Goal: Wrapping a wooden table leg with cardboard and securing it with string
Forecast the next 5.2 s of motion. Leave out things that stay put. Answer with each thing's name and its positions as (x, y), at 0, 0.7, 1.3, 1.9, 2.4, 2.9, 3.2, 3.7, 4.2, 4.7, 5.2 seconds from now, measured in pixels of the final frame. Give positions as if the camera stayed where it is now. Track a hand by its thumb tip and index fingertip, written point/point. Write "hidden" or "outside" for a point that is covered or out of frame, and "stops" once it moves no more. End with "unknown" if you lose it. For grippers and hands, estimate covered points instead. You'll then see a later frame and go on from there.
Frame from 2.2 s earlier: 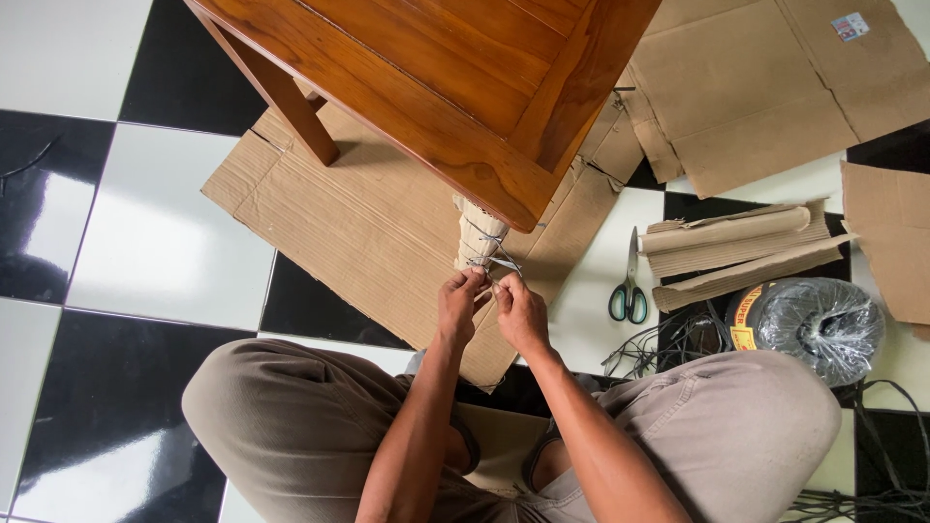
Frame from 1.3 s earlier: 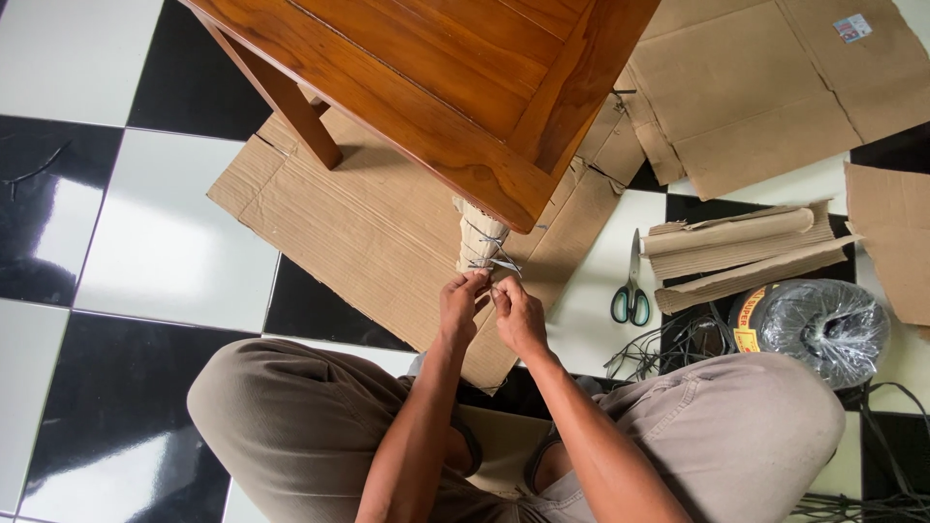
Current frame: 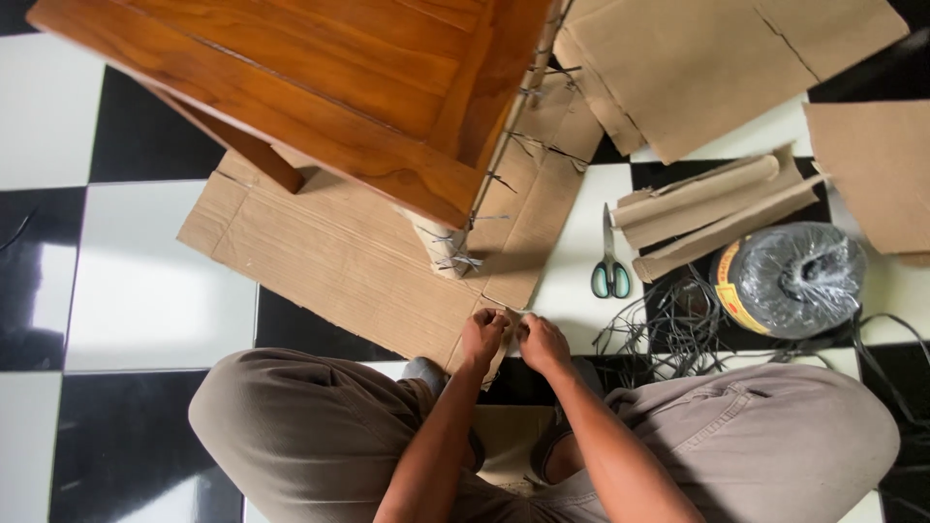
black plastic string strand: hidden (645, 317) (639, 320) (554, 297) (522, 316) (501, 305) (521, 267) (480, 279) (462, 282) (455, 274) (454, 273)
left hand: (505, 318)/(508, 324) (545, 332)/(544, 334) (543, 332)/(542, 335) (534, 305)/(537, 316) (519, 313)/(520, 313) (516, 329)/(518, 326) (459, 301)/(458, 294) (441, 240)/(449, 235) (436, 278)/(436, 269) (439, 283)/(439, 285) (437, 278)/(434, 278)
right hand: (523, 330)/(521, 328) (602, 323)/(617, 306) (613, 337)/(624, 323) (547, 325)/(537, 312) (537, 323)/(534, 317) (512, 298)/(510, 301) (518, 274)/(518, 276) (501, 263)/(502, 267) (499, 272)/(503, 276) (483, 276)/(483, 278) (490, 274)/(498, 271)

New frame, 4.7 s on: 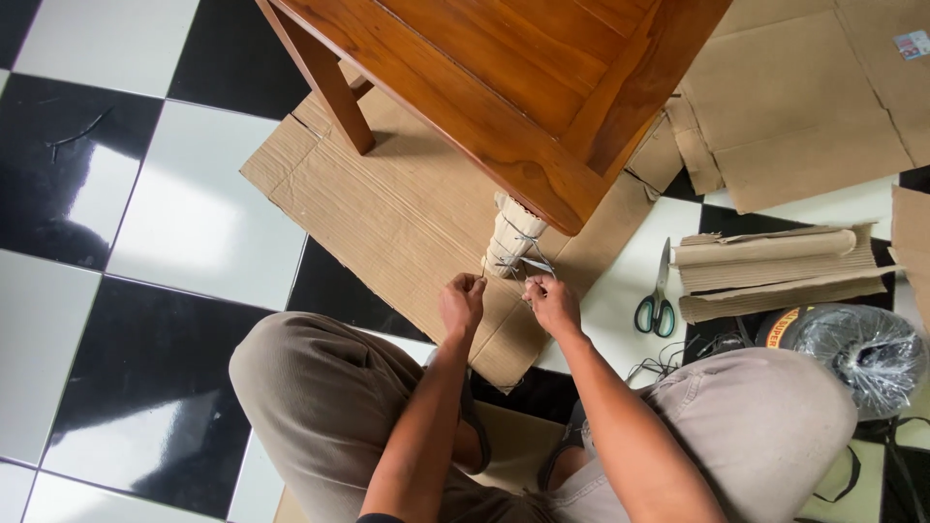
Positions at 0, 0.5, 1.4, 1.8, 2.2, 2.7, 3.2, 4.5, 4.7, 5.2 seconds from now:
black plastic string strand: (501, 279) (498, 277) (498, 289) (496, 298) (497, 299) (499, 293) stops
left hand: (483, 284)/(481, 285) (480, 278)/(476, 277) (490, 294)/(486, 271) (490, 297)/(488, 299) (498, 302)/(495, 303) (501, 307)/(501, 309) (506, 315)/(504, 313) (502, 298)/(502, 301) stops
right hand: (528, 286)/(526, 288) (533, 286)/(541, 284) (523, 312)/(509, 304) (514, 319)/(503, 315) (511, 332)/(501, 328) (510, 301)/(505, 296) (500, 294)/(499, 286) (510, 305)/(508, 297) stops

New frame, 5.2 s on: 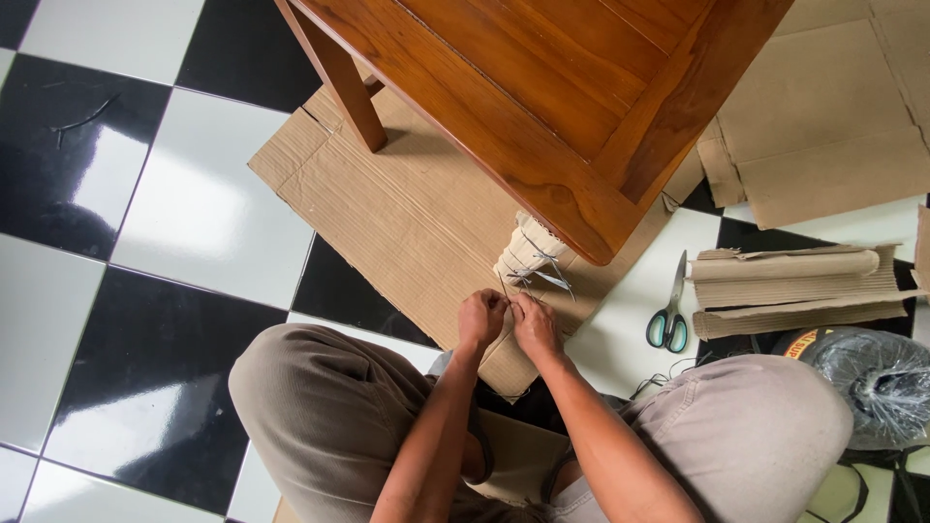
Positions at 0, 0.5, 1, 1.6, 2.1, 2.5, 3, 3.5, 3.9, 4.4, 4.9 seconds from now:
left hand: (504, 304)/(505, 304) (503, 296)/(510, 291) (504, 304)/(513, 291) (492, 299)/(494, 294) (482, 286)/(485, 284) (498, 284)/(496, 283) (495, 287)/(490, 286) (490, 288)/(486, 287) (504, 290)/(499, 291) (517, 308)/(516, 304) (507, 303)/(510, 304)

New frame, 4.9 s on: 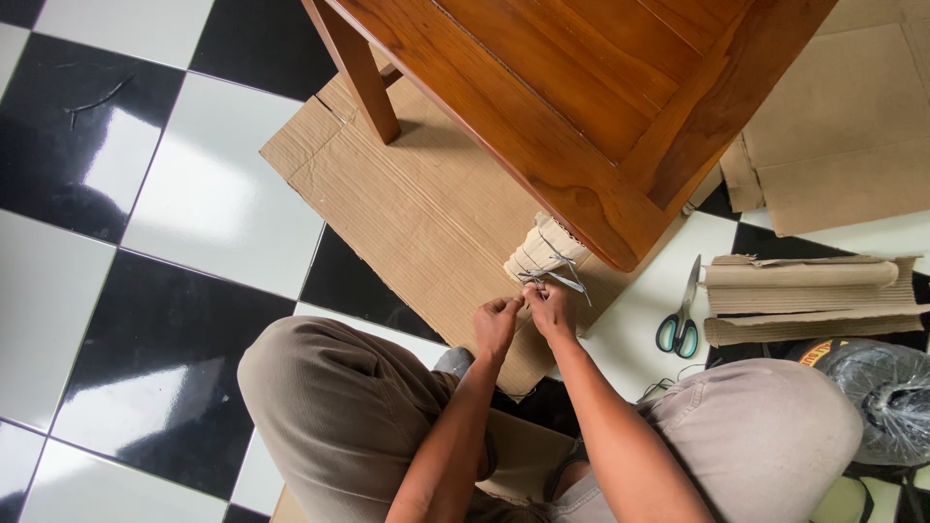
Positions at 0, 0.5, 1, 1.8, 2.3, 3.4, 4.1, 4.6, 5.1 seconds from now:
left hand: (517, 302)/(520, 304) (516, 309)/(517, 305) (514, 290)/(514, 291) (515, 287)/(518, 294) (517, 287)/(520, 295) (513, 289)/(516, 289) (508, 283)/(508, 284) (522, 288)/(520, 291) (521, 290)/(517, 289)
right hand: (528, 292)/(528, 290) (527, 296)/(518, 288) (526, 293)/(521, 289) (525, 294)/(522, 294) (529, 293)/(526, 291) (529, 296)/(524, 291) (532, 300)/(535, 302) (532, 305)/(531, 307) (532, 309)/(531, 312)

